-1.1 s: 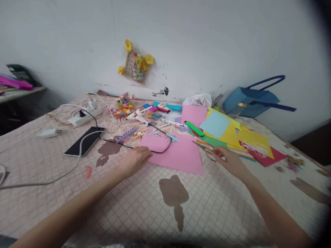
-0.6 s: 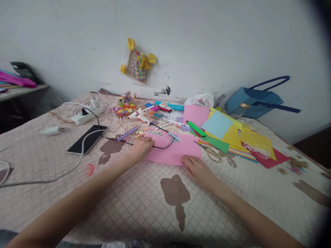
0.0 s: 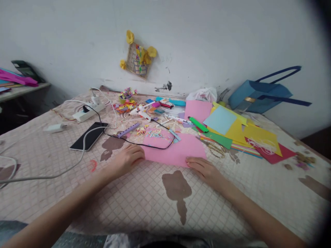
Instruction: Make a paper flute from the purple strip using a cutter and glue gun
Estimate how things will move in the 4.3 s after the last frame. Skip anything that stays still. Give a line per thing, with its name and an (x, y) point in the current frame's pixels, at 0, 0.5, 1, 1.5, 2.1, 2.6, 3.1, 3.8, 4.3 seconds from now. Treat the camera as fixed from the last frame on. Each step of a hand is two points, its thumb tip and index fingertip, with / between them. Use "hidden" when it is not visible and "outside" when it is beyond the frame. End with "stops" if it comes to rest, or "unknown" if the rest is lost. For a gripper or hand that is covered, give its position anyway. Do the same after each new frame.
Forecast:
large pink paper sheet: (175, 150) (172, 160) (171, 161) (171, 160) (169, 160) (169, 160) (169, 160) (169, 160) (173, 159)
black glue gun cord: (154, 147) (154, 147) (154, 147) (154, 147) (154, 147) (154, 147) (154, 146) (156, 140) (156, 142)
left hand: (144, 160)/(145, 160) (138, 174)/(142, 172) (142, 173)/(142, 173) (153, 178)/(159, 180) (170, 157)/(168, 161) (163, 153)/(162, 155) (155, 149)/(150, 158) (154, 142)/(155, 141) (155, 174)/(159, 166)
right hand: (194, 168)/(186, 166) (204, 178)/(199, 175) (197, 177)/(197, 180) (195, 178)/(194, 180) (173, 158)/(172, 162) (176, 150)/(174, 155) (181, 147)/(180, 152) (179, 140)/(175, 139) (196, 184)/(192, 175)

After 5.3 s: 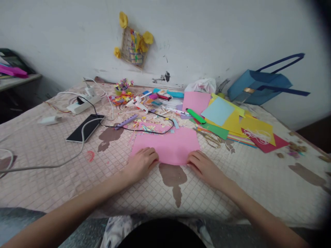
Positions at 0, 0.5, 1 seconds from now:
left hand: (157, 161)/(156, 163) (162, 162)/(163, 163) (164, 160)/(164, 162)
right hand: (188, 164)/(188, 166) (181, 165)/(181, 167) (177, 161)/(176, 164)

